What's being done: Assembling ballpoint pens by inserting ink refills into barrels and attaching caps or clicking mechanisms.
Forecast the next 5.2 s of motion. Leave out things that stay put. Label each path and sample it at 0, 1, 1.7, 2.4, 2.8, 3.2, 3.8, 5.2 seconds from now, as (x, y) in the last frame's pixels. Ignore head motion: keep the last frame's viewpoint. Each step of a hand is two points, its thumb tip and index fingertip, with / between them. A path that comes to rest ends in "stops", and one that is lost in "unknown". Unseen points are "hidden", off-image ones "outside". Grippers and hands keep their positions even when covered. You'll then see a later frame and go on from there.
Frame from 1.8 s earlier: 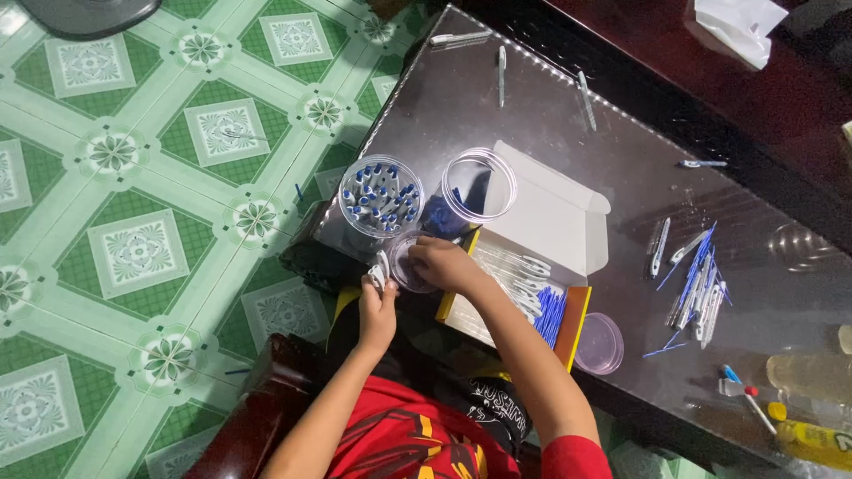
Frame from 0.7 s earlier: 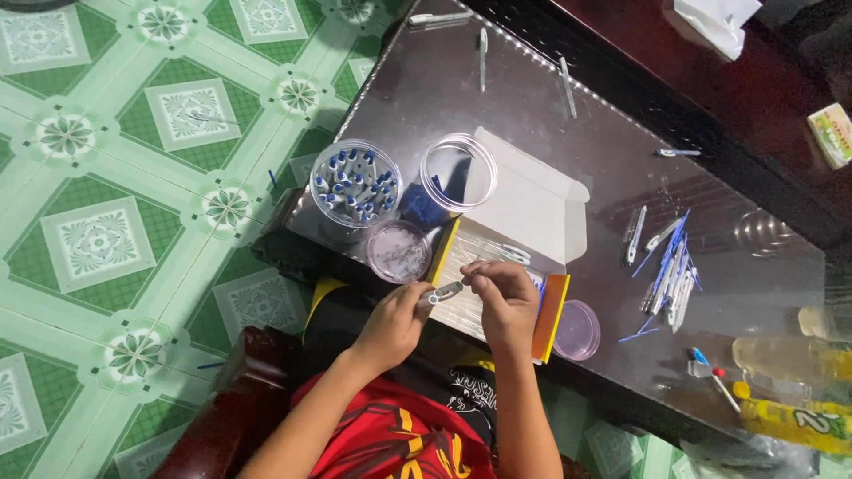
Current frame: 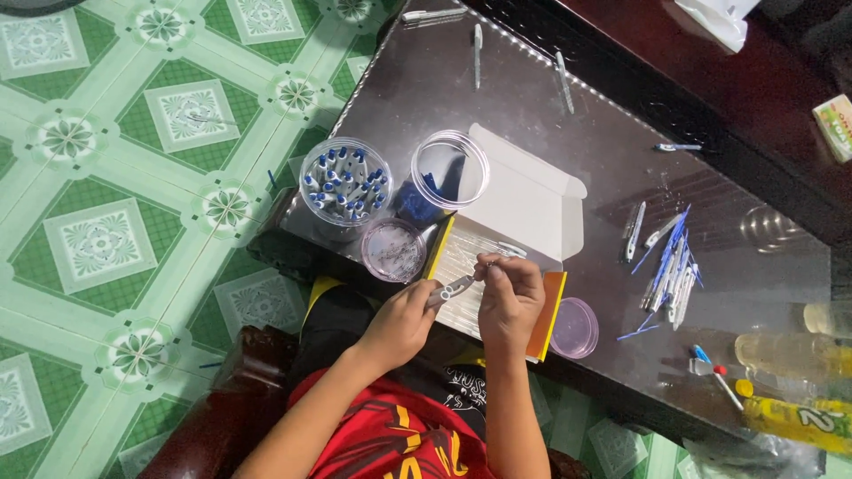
bunch of white pen barrels: (451, 290) (409, 278) (393, 274) (385, 272) (381, 272) (376, 272) (374, 273) (413, 296)
left hand: (430, 306)/(442, 289) (393, 298)/(400, 279) (382, 294)/(384, 279) (378, 291)/(380, 281) (376, 291)/(377, 282) (372, 292)/(373, 284) (372, 292)/(374, 284) (438, 308)/(423, 304)
right hand: (494, 268)/(503, 263) (426, 254)/(431, 247) (411, 250)/(410, 239) (416, 251)/(414, 243) (404, 246)/(402, 228) (409, 241)/(401, 225) (408, 238)/(412, 220) (451, 300)/(455, 291)

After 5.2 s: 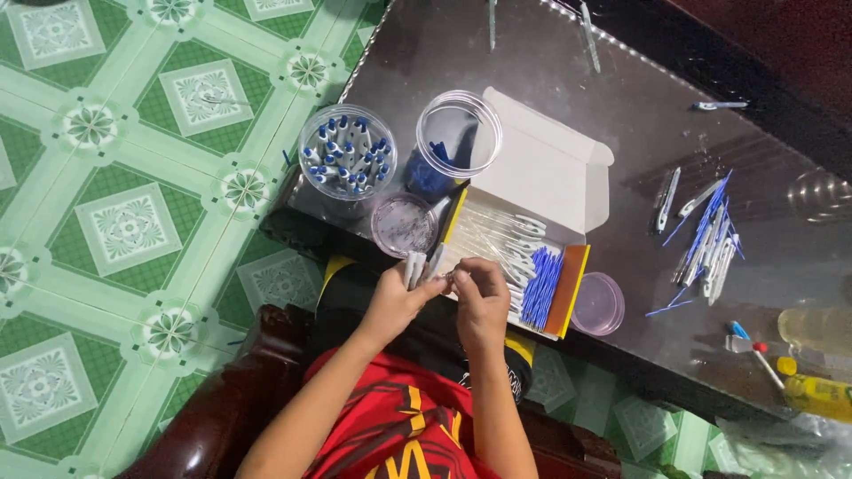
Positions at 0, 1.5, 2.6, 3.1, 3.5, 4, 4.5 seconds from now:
bunch of white pen barrels: (421, 269) (450, 314) (456, 316) (454, 314) (458, 307) (453, 308) (442, 297)
left hand: (447, 281)/(432, 277) (465, 350)/(448, 340) (450, 324)/(456, 315) (460, 326)/(456, 332) (467, 319)/(462, 318) (464, 317)/(460, 315) (454, 308)/(441, 305)
right hand: (460, 272)/(465, 263) (490, 308)/(476, 302) (492, 315)/(482, 303) (484, 312)/(467, 299) (520, 302)/(529, 300) (482, 301)/(487, 293) (458, 289)/(460, 289)

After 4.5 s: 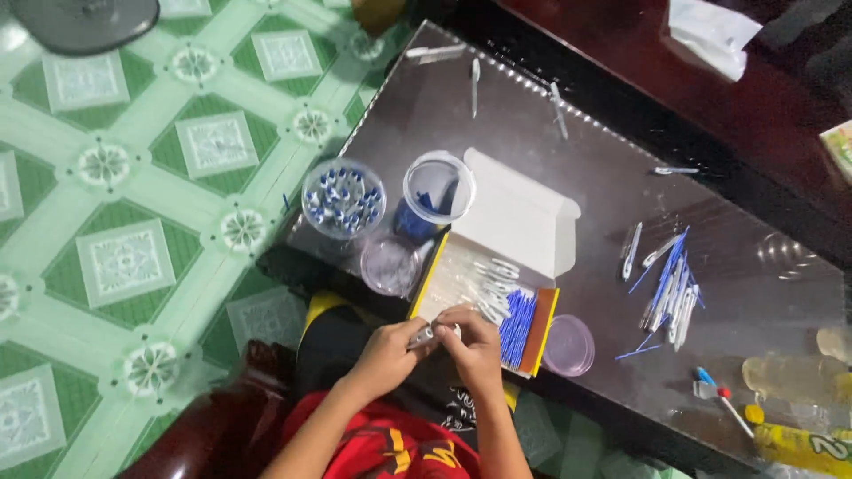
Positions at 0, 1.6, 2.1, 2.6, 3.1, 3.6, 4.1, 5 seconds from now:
bunch of white pen barrels: (423, 335) (419, 379) (295, 381) (308, 390) (338, 385) (325, 361) (340, 364) (450, 387)
left hand: (434, 346)/(422, 342) (421, 386)/(419, 379) (320, 392)/(314, 384) (324, 396)/(318, 385) (352, 389)/(342, 395) (345, 364)/(328, 375) (357, 366)/(347, 367) (449, 407)/(449, 409)
right hand: (438, 326)/(439, 326) (520, 429)/(556, 413) unknown

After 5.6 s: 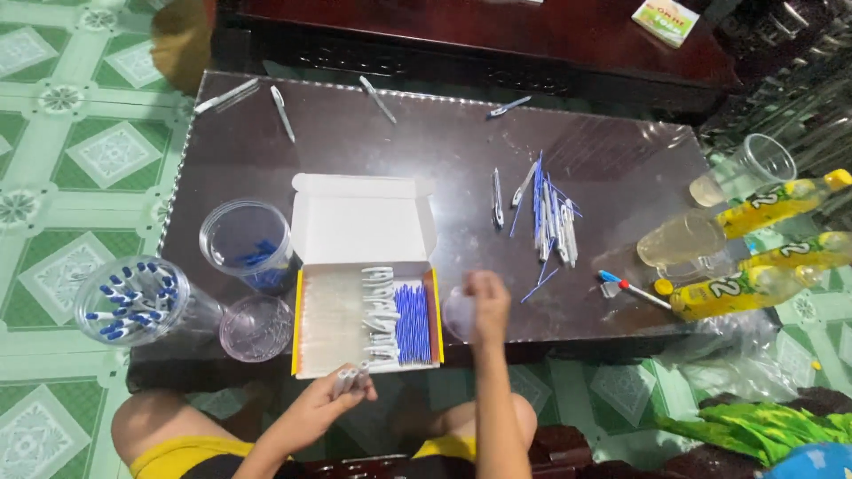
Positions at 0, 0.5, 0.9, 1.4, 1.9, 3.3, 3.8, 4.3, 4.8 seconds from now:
bunch of white pen barrels: (350, 382) (360, 383) (352, 370) (356, 361) (354, 356) (351, 294) (349, 290) (383, 298) (355, 334)
left hand: (364, 392)/(373, 394) (376, 393)/(383, 394) (367, 379)/(374, 378) (372, 369)/(380, 366) (372, 359)/(379, 360) (366, 290)/(375, 283) (364, 284)/(374, 277) (392, 306)/(395, 285) (351, 346)/(348, 320)
right hand: (480, 277)/(471, 279) (525, 253)/(545, 246) (530, 261)/(524, 258) (551, 228)/(544, 216) (547, 224)/(543, 217) (548, 218)/(551, 218) (552, 223)/(557, 221) (457, 269)/(470, 256) (362, 334)/(356, 328)

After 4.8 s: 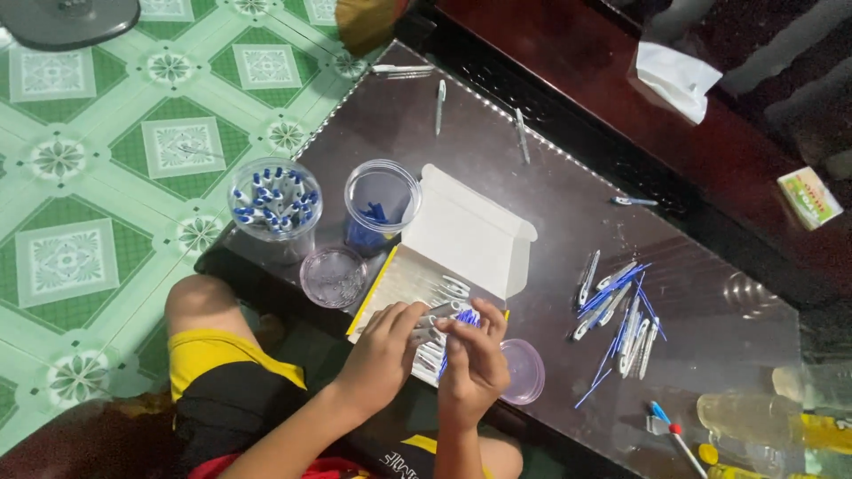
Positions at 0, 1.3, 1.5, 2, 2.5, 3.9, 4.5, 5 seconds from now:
bunch of white pen barrels: (429, 326) (436, 334) (432, 333) (422, 329) (423, 347) (427, 366) (433, 369) (439, 368)
small bunch of blue ink refills: hidden hidden hidden (492, 341) (531, 342) (521, 343) (521, 351) (528, 360)
left hand: (419, 334)/(428, 310) (413, 346)/(434, 322) (415, 345)/(432, 320) (407, 340)/(423, 321) (419, 353)/(431, 342) (419, 370)/(440, 364) stops
right hand: (455, 332)/(455, 323) (467, 339)/(477, 338) (460, 343)/(471, 346) (481, 339)/(484, 341) (537, 338)/(536, 339) (517, 338)/(521, 340) (511, 348)/(518, 351) (516, 356)/(523, 359)

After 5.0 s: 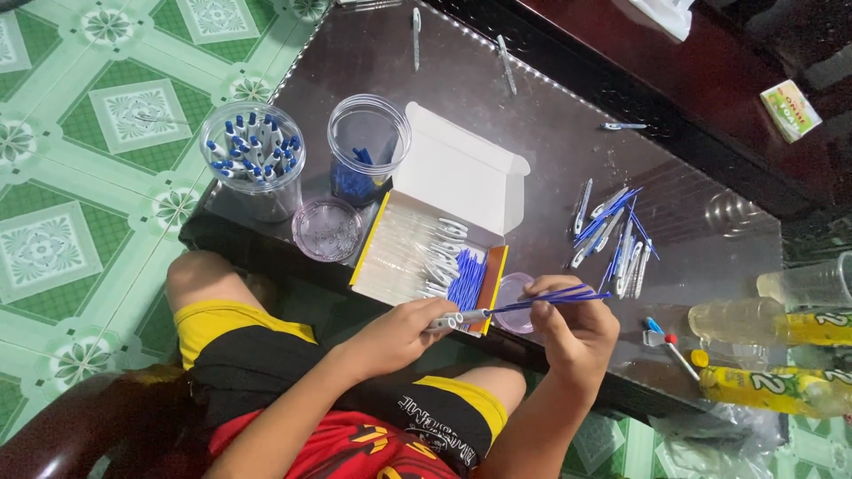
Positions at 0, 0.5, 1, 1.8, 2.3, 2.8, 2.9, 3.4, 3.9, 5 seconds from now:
bunch of white pen barrels: (457, 319) (458, 326) (454, 328) (455, 329) (452, 327) (450, 323) (449, 324) (446, 323) (434, 310) (396, 289)
small bunch of blue ink refills: (549, 301) (556, 312) (543, 327) (526, 333) (514, 331) (524, 345) (514, 341) (503, 322) (476, 296) (415, 284)
left hand: (443, 326)/(461, 319) (442, 329)/(463, 322) (439, 338)/(458, 323) (448, 338)/(462, 322) (439, 334)/(458, 317) (434, 334)/(457, 315) (434, 334)/(456, 314) (432, 332)/(451, 313) (425, 319)/(442, 302) (378, 301)/(393, 279)
right hand: (536, 299)/(543, 300) (555, 309)/(558, 311) (543, 330)/(542, 330) (505, 329)/(510, 326) (496, 333)/(499, 327) (511, 348)/(530, 327) (505, 341)/(529, 329) (492, 324)/(513, 315) (461, 305)/(459, 270) (445, 267)/(434, 276)

